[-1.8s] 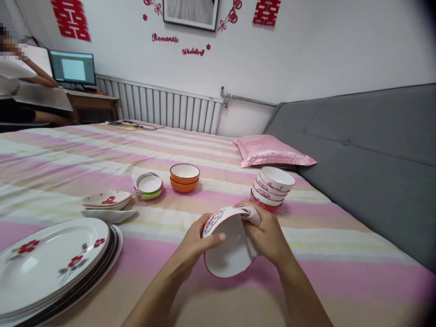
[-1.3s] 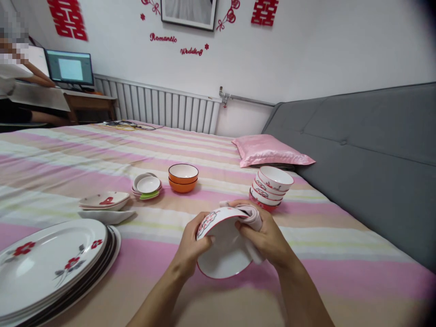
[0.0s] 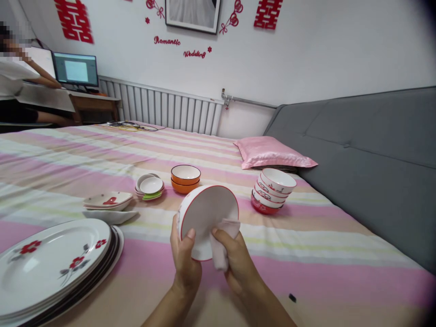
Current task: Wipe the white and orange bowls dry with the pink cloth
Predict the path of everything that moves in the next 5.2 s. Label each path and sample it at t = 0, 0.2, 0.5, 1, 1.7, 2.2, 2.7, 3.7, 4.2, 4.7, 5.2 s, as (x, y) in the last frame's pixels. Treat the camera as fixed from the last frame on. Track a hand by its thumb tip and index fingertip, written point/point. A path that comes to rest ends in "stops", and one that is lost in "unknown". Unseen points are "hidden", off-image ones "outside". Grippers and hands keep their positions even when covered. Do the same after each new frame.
white bowl with red rim: (208, 222) (216, 218) (224, 234) (229, 250) (224, 244) (215, 232) (203, 221) (194, 214) (195, 213) (208, 223) (210, 226)
pale pink cloth: (223, 242) (233, 236) (248, 229) (252, 230) (253, 240) (241, 237) (224, 238) (211, 249) (243, 227) (230, 225) (212, 233)
left hand: (191, 226)/(187, 206) (204, 219)/(203, 202) (218, 223)/(220, 212) (219, 237)/(228, 225) (211, 235)/(221, 214) (195, 224)/(206, 211) (180, 221)/(186, 204) (179, 218)/(184, 203) (188, 213)/(182, 206) (216, 228)/(200, 206) (212, 228)/(203, 206)
right hand: (213, 227)/(212, 217) (223, 224)/(222, 215) (239, 223)/(234, 209) (243, 230)/(232, 212) (245, 218)/(235, 206) (236, 211)/(232, 211) (220, 218)/(218, 214) (204, 230)/(195, 232) (243, 215)/(235, 210) (224, 229)/(221, 201) (210, 246)/(202, 217)

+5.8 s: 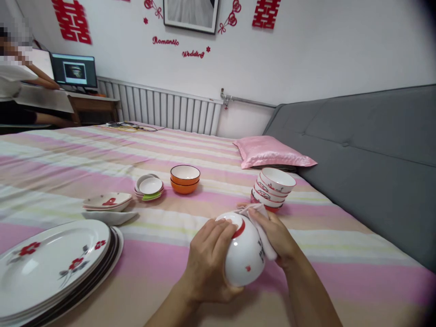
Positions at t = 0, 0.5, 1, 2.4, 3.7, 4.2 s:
white bowl with red rim: (240, 249) (220, 234) (210, 232) (237, 244) (221, 222) (227, 227)
pale pink cloth: (263, 229) (223, 228) (209, 232) (261, 230) (253, 234) (257, 229)
left hand: (240, 276)/(240, 229) (228, 246)/(223, 217) (208, 225)/(208, 216) (239, 265)/(251, 236) (196, 214)/(205, 204) (212, 219)/(223, 219)
right hand: (248, 207)/(240, 206) (214, 235)/(215, 213) (200, 248)/(193, 225) (244, 207)/(239, 219) (252, 205)/(244, 205) (249, 200)/(238, 203)

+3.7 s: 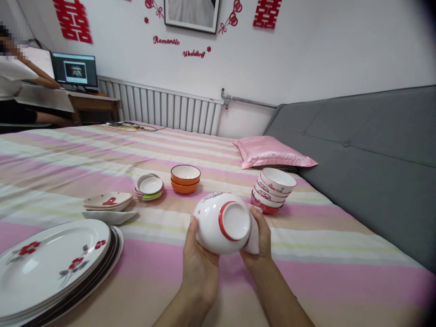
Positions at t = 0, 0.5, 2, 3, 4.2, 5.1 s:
white bowl with red rim: (221, 223) (227, 227) (216, 233) (213, 213) (216, 219) (228, 231)
pale pink cloth: (253, 234) (257, 230) (216, 231) (211, 224) (246, 235) (251, 232)
left hand: (196, 214)/(205, 204) (213, 220)/(223, 219) (202, 225)/(215, 216) (193, 216)/(205, 209) (192, 205)/(200, 198) (219, 225)/(220, 249)
right hand: (252, 206)/(244, 205) (249, 201)/(238, 204) (204, 243)/(201, 224) (202, 247)/(194, 233) (253, 209)/(240, 211) (249, 204)/(239, 194)

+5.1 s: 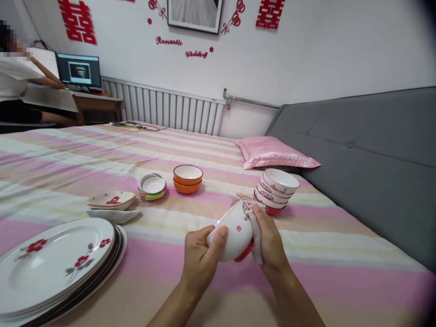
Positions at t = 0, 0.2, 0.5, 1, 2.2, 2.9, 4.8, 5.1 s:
white bowl with red rim: (233, 232) (231, 231) (226, 234) (221, 230) (215, 208) (213, 217) (218, 231) (218, 230)
pale pink cloth: (256, 233) (249, 231) (235, 227) (223, 222) (210, 229) (241, 230) (218, 225) (216, 225)
left hand: (224, 225)/(225, 249) (226, 227)/(225, 251) (222, 224)/(225, 245) (209, 220)/(216, 218) (195, 216)/(211, 207) (194, 208)/(212, 200) (210, 221)/(215, 235) (206, 220)/(209, 225)
right hand: (254, 204)/(244, 194) (249, 208)/(241, 196) (234, 222)/(232, 200) (213, 238)/(209, 215) (209, 251)/(191, 238) (239, 239)/(236, 209) (214, 239)/(207, 214) (208, 248)/(195, 223)

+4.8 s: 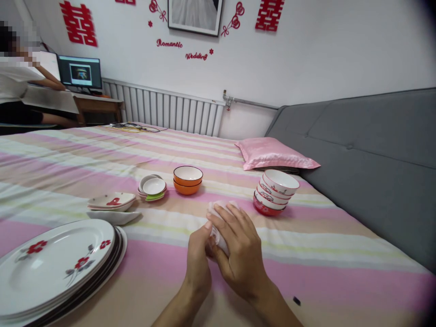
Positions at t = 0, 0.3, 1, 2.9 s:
white bowl with red rim: (218, 233) (218, 231) hidden (223, 268)
pale pink cloth: (218, 226) (216, 226) (205, 228) (242, 246)
left hand: (210, 222)/(214, 236) (206, 221)/(209, 226) unknown
right hand: (214, 240)/(207, 215) (208, 249)/(195, 224) (201, 250)/(184, 234) (231, 227)/(225, 226)

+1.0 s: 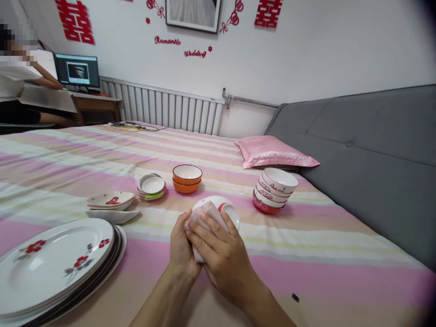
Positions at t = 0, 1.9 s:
pale pink cloth: (204, 226) (241, 244)
right hand: (199, 248)/(183, 233) (230, 226)/(224, 225)

